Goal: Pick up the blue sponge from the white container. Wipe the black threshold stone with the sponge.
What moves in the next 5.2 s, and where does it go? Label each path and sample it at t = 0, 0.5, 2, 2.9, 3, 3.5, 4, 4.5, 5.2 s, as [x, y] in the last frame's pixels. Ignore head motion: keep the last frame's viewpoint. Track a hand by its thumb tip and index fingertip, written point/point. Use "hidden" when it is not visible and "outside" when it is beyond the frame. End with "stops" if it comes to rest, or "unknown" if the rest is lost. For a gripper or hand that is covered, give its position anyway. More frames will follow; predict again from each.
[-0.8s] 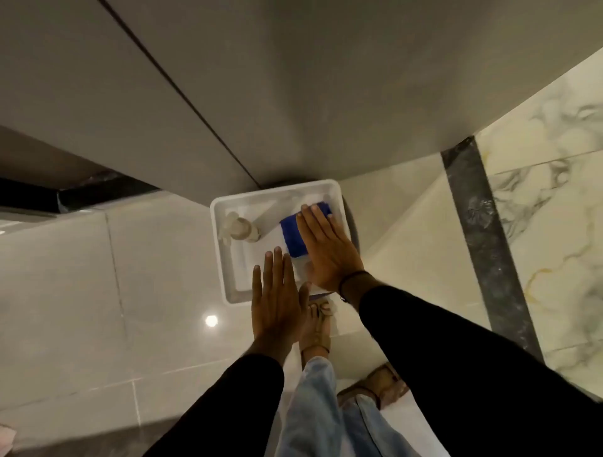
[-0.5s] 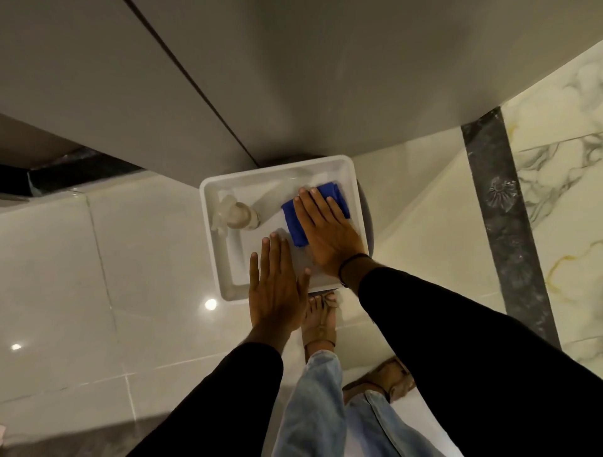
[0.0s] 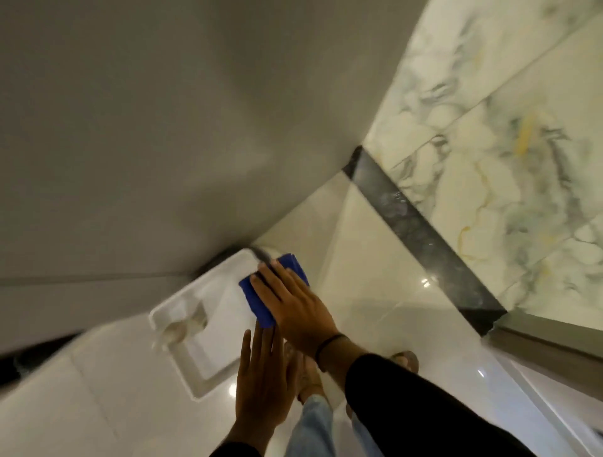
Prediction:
blue folded cloth sponge: [273, 288] [484, 301] [476, 295] [441, 286] [454, 266] [444, 254] [436, 240] [424, 226] [389, 232]
left hand: [301, 349]/[285, 334] [445, 318]/[424, 288] [377, 260]/[383, 241] [378, 260]/[387, 242] [378, 260]/[387, 242] [366, 249]/[374, 231] [362, 243]/[370, 225] [346, 229]/[353, 211] [331, 219]/[338, 204]
right hand: [268, 311]/[255, 276] [475, 312]/[490, 283] [462, 294]/[477, 283] [426, 285]/[446, 268] [437, 270]/[457, 255] [424, 259]/[446, 245] [418, 244]/[439, 230] [404, 234]/[424, 218] [372, 238]/[389, 220]

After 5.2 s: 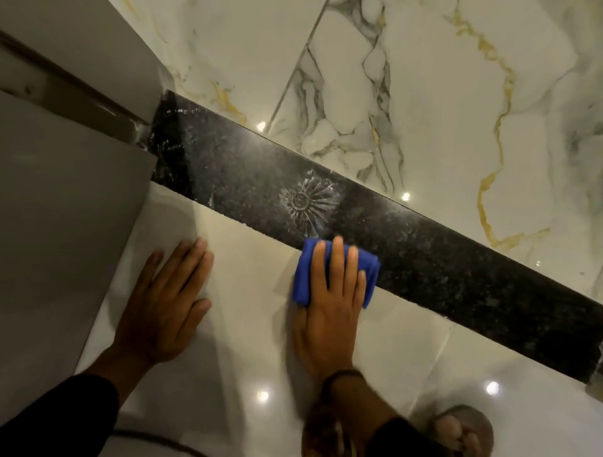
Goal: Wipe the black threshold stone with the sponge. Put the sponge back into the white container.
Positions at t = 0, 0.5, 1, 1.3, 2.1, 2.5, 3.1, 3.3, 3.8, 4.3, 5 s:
blue folded cloth sponge: [336, 273] [307, 241] [279, 187] [270, 221] [219, 178] [199, 210] [276, 214] [273, 196] [413, 269] hidden outside
left hand: [201, 294]/[202, 249] [203, 295]/[206, 249] [200, 293]/[202, 248] [197, 294]/[197, 249] [174, 308]/[174, 265] [174, 308]/[175, 264] [174, 308]/[174, 264] [175, 308]/[171, 264] [278, 364]/[253, 307] unknown
right hand: [307, 296]/[324, 246] [279, 254]/[293, 198] [251, 212]/[267, 156] [249, 245]/[256, 193] [193, 196]/[189, 141] [174, 233]/[170, 181] [269, 242]/[245, 194] [280, 233]/[250, 189] [418, 290]/[386, 251] unknown

